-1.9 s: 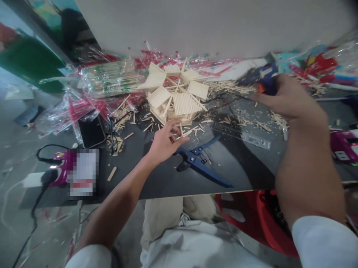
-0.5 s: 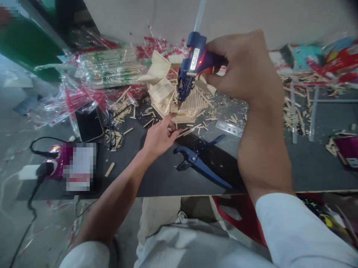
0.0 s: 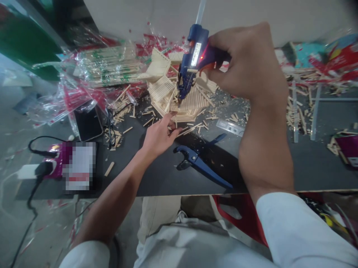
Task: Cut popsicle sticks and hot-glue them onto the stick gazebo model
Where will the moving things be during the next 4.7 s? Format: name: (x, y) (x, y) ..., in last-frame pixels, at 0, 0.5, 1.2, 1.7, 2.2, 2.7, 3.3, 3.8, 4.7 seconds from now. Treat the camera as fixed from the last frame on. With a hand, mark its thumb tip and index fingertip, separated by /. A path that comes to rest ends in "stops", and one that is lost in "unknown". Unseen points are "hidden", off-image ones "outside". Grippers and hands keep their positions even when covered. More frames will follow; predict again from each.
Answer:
blue hot glue gun: (196, 57) (196, 57) (199, 50) (200, 47) (203, 41) (205, 36) (206, 35) (210, 32) (263, 91)
left hand: (179, 129)/(176, 115) (178, 129)/(176, 114) (178, 129)/(176, 114) (178, 129)/(176, 114) (179, 129)/(176, 114) (179, 130)/(177, 114) (184, 131)/(178, 117) (185, 128)/(183, 121) (190, 137)/(187, 137)
right hand: (209, 72)/(207, 68) (209, 72)/(207, 69) (210, 66)/(206, 62) (213, 63)/(206, 59) (215, 57)/(206, 54) (218, 55)/(207, 50) (216, 55)/(208, 44) (218, 52)/(213, 37) (246, 84)/(264, 86)

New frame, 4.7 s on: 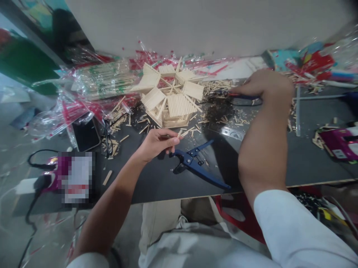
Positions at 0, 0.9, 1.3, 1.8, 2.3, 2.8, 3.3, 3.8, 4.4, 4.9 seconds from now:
blue hot glue gun: (246, 95) (243, 106) stops
short wooden stick: (179, 134) (163, 124) (162, 109) (161, 110) (161, 111) (161, 111) stops
left hand: (182, 141)/(180, 142) (167, 128)/(166, 134) (169, 125)/(168, 131) (170, 125)/(169, 131) (165, 124)/(165, 124) (164, 125)/(165, 119) (167, 125)/(165, 122) (168, 122)/(156, 118) (169, 120)/(160, 118) (169, 118)/(160, 118)
right hand: (231, 90)/(247, 92) (171, 130)/(170, 130) (170, 117)/(170, 112) (169, 116)/(166, 106) (172, 116)/(169, 110) (174, 117)/(172, 115) (174, 104)/(169, 101) (169, 98)/(167, 99) (169, 98)/(167, 102) (168, 97)/(167, 102)

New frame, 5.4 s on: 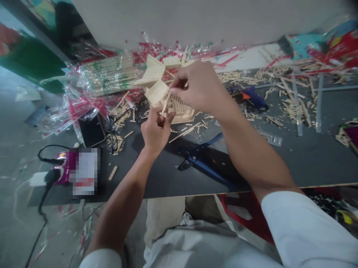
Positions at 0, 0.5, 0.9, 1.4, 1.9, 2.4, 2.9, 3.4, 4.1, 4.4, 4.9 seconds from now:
long wooden stick: (183, 134) (183, 134) (183, 134) (183, 134) (183, 134) (183, 134) (186, 139) (185, 138) (186, 134) (189, 125) (180, 129)
left hand: (173, 113)/(165, 113) (174, 117)/(170, 114) (178, 120)/(175, 113) (190, 130)/(185, 128) (172, 126)/(174, 128) (174, 123)/(170, 126) (171, 122)/(174, 123) (166, 121)/(171, 124) (170, 126)/(178, 122) (184, 129)/(186, 128) (186, 127)/(183, 130)
right hand: (173, 90)/(173, 97) (174, 80)/(179, 87) (181, 80)/(181, 87) (182, 78)/(183, 87) (223, 82)/(220, 85) (204, 118)/(203, 119) (197, 125)/(193, 127) (196, 126)/(195, 129) (204, 133)/(202, 125) (195, 140)/(193, 132) (191, 140)/(192, 139)

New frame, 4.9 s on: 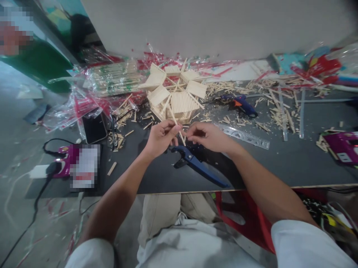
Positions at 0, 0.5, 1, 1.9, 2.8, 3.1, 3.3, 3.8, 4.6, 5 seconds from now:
long wooden stick: (177, 127) (173, 126) (172, 124) (173, 125) (173, 110) (174, 109) (174, 106) stops
left hand: (183, 126)/(181, 129) (180, 123)/(178, 127) (180, 122)/(176, 126) (180, 118)/(174, 124) (174, 118)/(174, 127) (174, 117)/(174, 125) (174, 117)/(174, 122) (172, 118)/(170, 120) stops
right hand: (188, 139)/(189, 139) (199, 129)/(202, 132) (171, 88)/(179, 89) (167, 93)/(172, 99) (167, 95)/(175, 98) (169, 95)/(175, 98) (172, 94)/(175, 99) (174, 93)/(176, 100) (178, 91)/(182, 97) (178, 92)/(179, 97)

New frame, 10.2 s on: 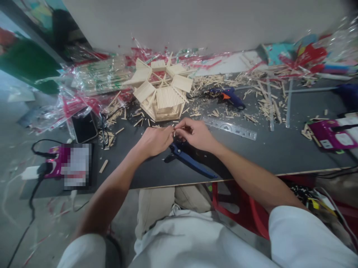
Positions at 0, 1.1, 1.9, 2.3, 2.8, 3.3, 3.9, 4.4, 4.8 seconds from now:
blue cutting pliers: (185, 155) (185, 155) (185, 155) (185, 155) (187, 148) (188, 142) (183, 141) stops
left hand: (171, 135)/(169, 137) (172, 136)/(170, 141) (170, 133)/(169, 138) (168, 134)/(169, 137) (165, 135)/(169, 136) (163, 135)/(167, 135) (166, 139)/(169, 139) (169, 137)/(170, 139) (169, 138)/(171, 139)
right hand: (176, 131)/(176, 132) (174, 133)/(175, 135) (176, 129)/(178, 132) (185, 149)/(185, 128) (196, 154)/(194, 139) (192, 152)/(201, 155) (184, 151)/(187, 149) (183, 153)/(186, 148) (182, 154)/(185, 148)

